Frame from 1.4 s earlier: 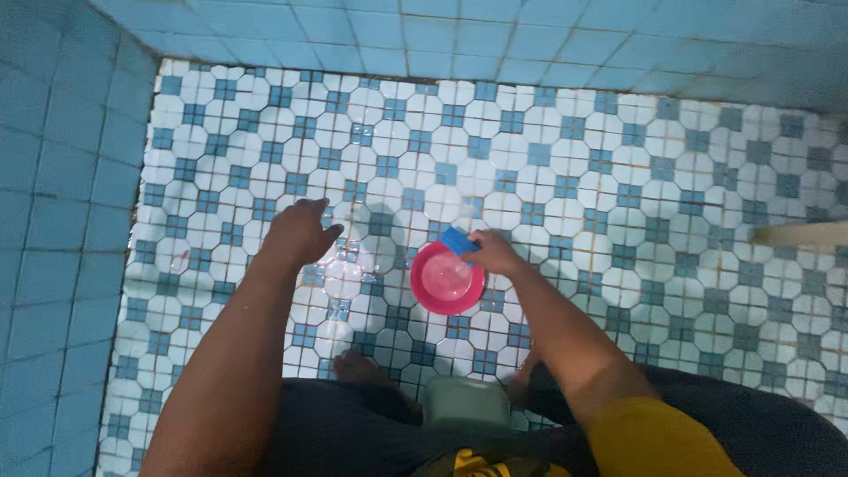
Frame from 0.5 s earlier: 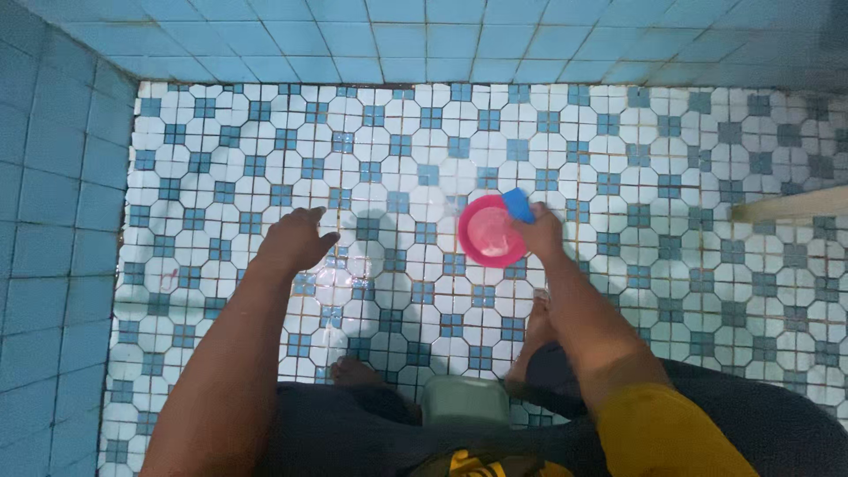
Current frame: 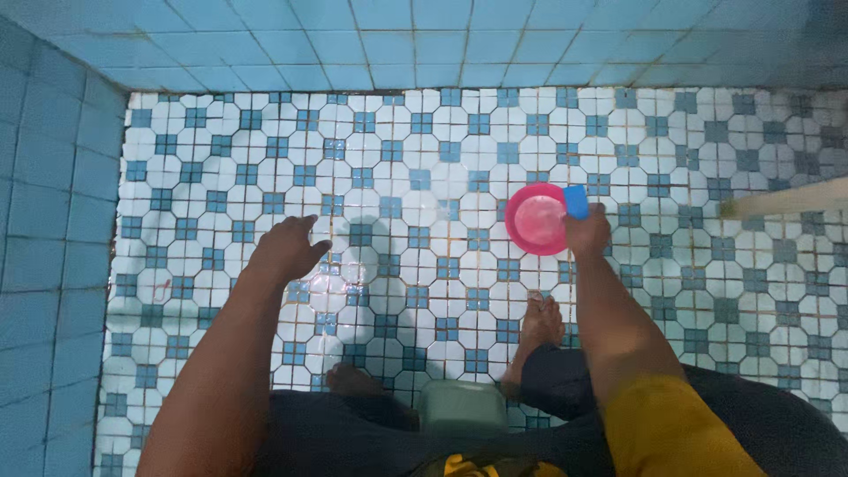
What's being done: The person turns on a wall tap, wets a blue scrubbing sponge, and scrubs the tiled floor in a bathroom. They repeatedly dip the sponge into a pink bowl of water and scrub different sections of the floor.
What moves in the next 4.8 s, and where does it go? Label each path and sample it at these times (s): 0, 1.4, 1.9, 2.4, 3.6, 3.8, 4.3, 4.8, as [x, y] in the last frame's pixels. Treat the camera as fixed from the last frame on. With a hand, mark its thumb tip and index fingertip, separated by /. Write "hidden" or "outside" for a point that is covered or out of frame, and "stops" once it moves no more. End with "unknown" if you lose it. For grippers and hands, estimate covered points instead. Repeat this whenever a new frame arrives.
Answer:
blue scrubbing sponge: [576, 201] [432, 265] [460, 222] [498, 213] [388, 286] [451, 187] [435, 303] [507, 273]
pink plastic bowl: [541, 219] [558, 187] stops
left hand: [327, 244]/[310, 217] [339, 241]/[322, 210] [337, 250]/[319, 217] [333, 244]/[313, 214] [289, 256]/[266, 232] [284, 259]/[262, 235] [294, 250]/[272, 225] [302, 250]/[279, 224]
right hand: [571, 211]/[584, 210] [441, 274]/[439, 260] [466, 243]/[471, 218] [495, 231]/[500, 204] [400, 292]/[384, 277] [457, 208]/[460, 184] [439, 296]/[464, 310] [501, 296]/[513, 267]

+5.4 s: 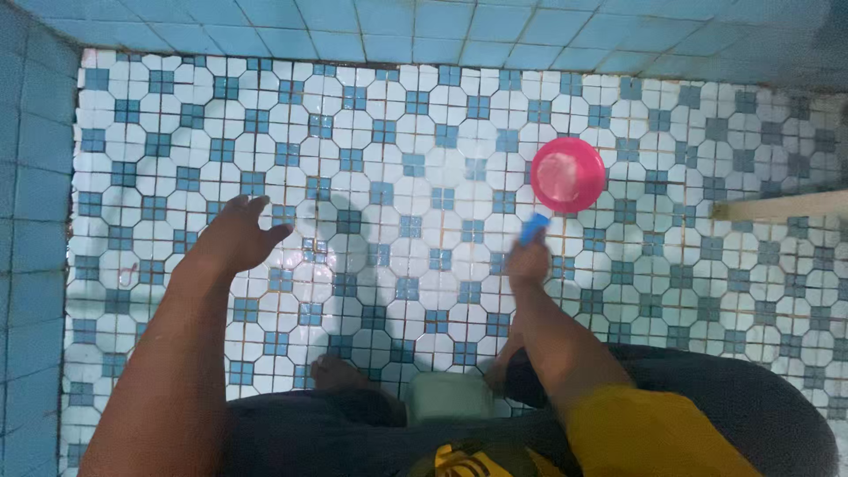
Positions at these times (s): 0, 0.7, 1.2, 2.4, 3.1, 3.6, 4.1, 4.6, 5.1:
blue scrubbing sponge: [533, 228] [478, 163] [408, 145] [339, 248] [527, 135] [564, 157] [558, 94] [495, 109] [391, 168]
left hand: [287, 228]/[262, 200] [276, 237]/[250, 211] [267, 242]/[240, 219] [250, 242]/[221, 220] [283, 219]/[256, 189] [282, 224]/[253, 193] [283, 238]/[248, 202] [227, 246]/[186, 217] [234, 243]/[195, 213]
right hand: [518, 242]/[544, 227] [482, 189]/[485, 161] [425, 168]/[415, 142] [361, 251]/[340, 246] [521, 152]/[535, 143] [567, 178]/[580, 171] [552, 112]/[573, 112] [493, 130]/[502, 108] [410, 176]/[403, 152]

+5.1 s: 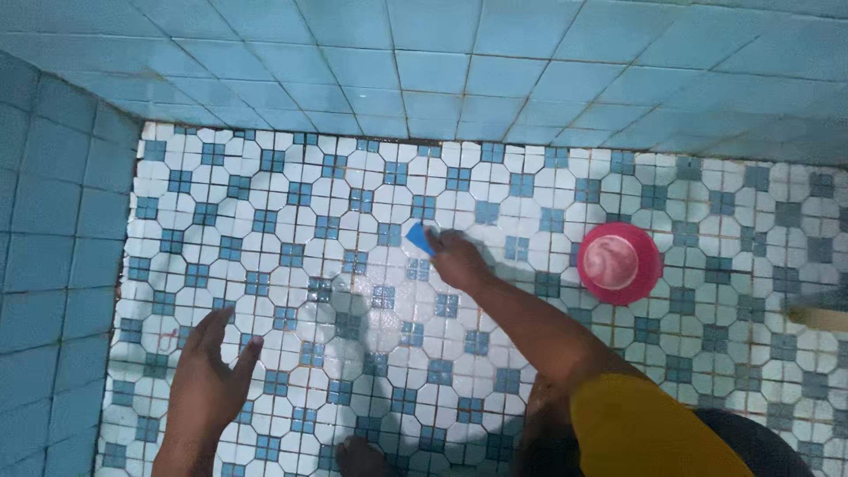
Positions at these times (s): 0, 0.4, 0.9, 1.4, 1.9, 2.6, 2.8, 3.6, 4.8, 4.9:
blue scrubbing sponge: [421, 238] [589, 166] [547, 157] [450, 165] [484, 182] [449, 292] [493, 269] [600, 251] [388, 250] [424, 204]
left hand: [257, 339]/[225, 307] [237, 333]/[202, 311] [233, 338]/[197, 313] [241, 341]/[203, 316] [242, 337]/[205, 309] [248, 350]/[211, 312] [247, 360]/[208, 323] [247, 358]/[206, 322] [209, 378]/[171, 347] [206, 382]/[168, 350]
right hand: [440, 247]/[435, 223] [571, 182]/[583, 174] [537, 179]/[553, 167] [455, 191]/[461, 167] [486, 205]/[494, 184] [460, 317]/[458, 288] [500, 290]/[509, 260] [593, 268]/[606, 268] [407, 264]/[401, 248] [437, 222]/[433, 207]

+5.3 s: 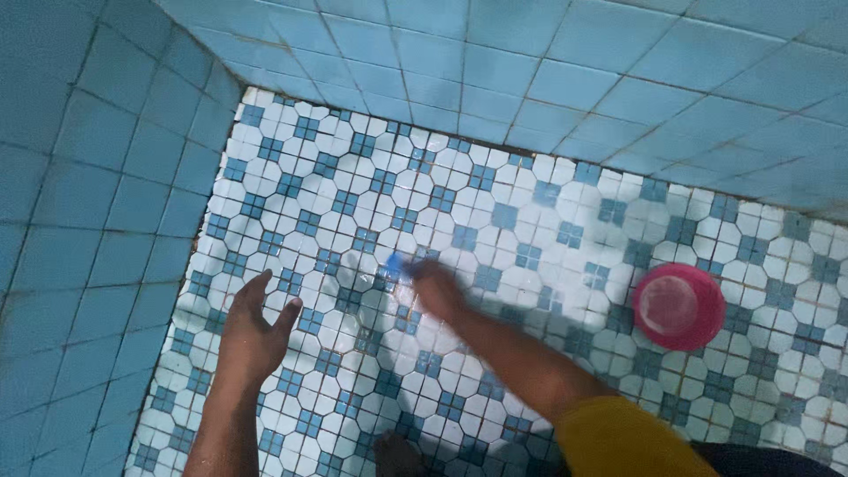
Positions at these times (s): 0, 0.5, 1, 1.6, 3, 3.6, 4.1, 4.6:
blue scrubbing sponge: [398, 268] [529, 170] [410, 197] [512, 263] outside outside [771, 254] [638, 279]
left hand: [297, 302]/[266, 270] [269, 308]/[238, 282] [294, 287]/[267, 260] [340, 265]/[318, 229] [438, 290]/[408, 240] [409, 288]/[376, 249] [419, 313]/[391, 273] [460, 259]/[435, 221]
right hand: [416, 274]/[407, 264] [523, 190]/[538, 167] [421, 218]/[422, 202] [500, 287]/[516, 262] outside outside [760, 261]/[750, 269] [631, 291]/[632, 294]

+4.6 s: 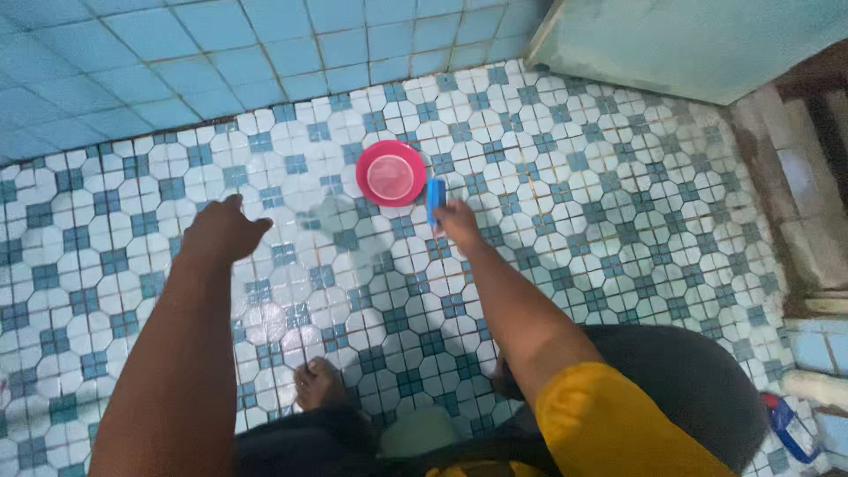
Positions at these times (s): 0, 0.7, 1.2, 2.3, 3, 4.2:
blue scrubbing sponge: [435, 201] [397, 431] [394, 419] [426, 191] [427, 193] [435, 200]
pale green plastic stool: [420, 432] [420, 432] [428, 466] [451, 463] [498, 429] [507, 402]
left hand: [267, 224]/[234, 203] [230, 258]/[191, 246] [126, 315]/[85, 311] [339, 402]/[340, 405] [338, 400]/[327, 392] [234, 362]/[200, 355]
right hand: [433, 212]/[437, 215] [399, 422]/[409, 428] [395, 423]/[408, 423] [430, 201]/[424, 195] [438, 209]/[440, 190] [444, 218]/[451, 213]

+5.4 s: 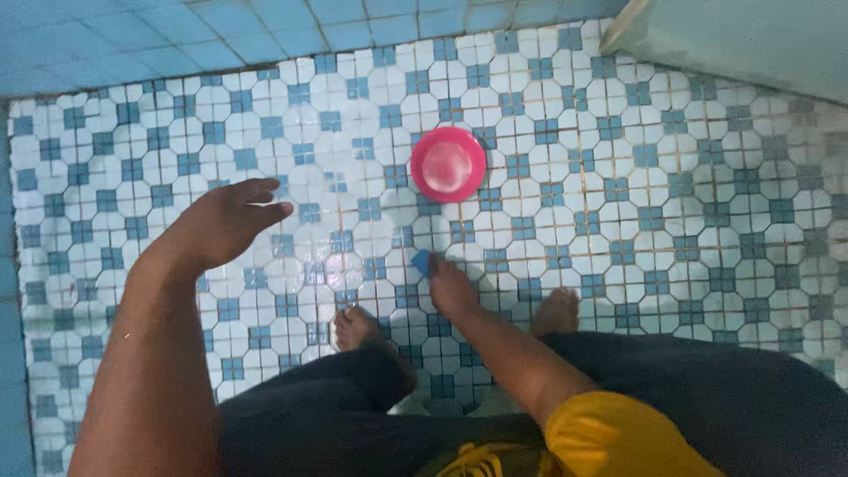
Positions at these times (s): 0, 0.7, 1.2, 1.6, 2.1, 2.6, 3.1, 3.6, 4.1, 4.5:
blue scrubbing sponge: [424, 262] [378, 273] [507, 186] [473, 163] [550, 164] [625, 191] [661, 193] [663, 182] [417, 237] [562, 135]
pink plastic bowl: [448, 164] [448, 164] [448, 164] [458, 157] [532, 162] [611, 189] [648, 193] [670, 198] stops
left hand: [290, 208]/[270, 188] [266, 225]/[244, 206] [267, 246]/[237, 210] [313, 219]/[286, 202] [333, 209]/[309, 195] [313, 207]/[281, 182] [260, 197]/[222, 176] [263, 196]/[225, 174] [275, 187]/[238, 166] [260, 206]/[225, 184]
right hand: [443, 279]/[435, 254] [393, 276]/[395, 281] [498, 201]/[511, 194] [473, 173]/[480, 171] [548, 175]/[558, 171] [618, 196]/[625, 202] [644, 197]/[665, 207] [644, 188]/[661, 189] [433, 234]/[441, 235] [555, 152]/[563, 140]

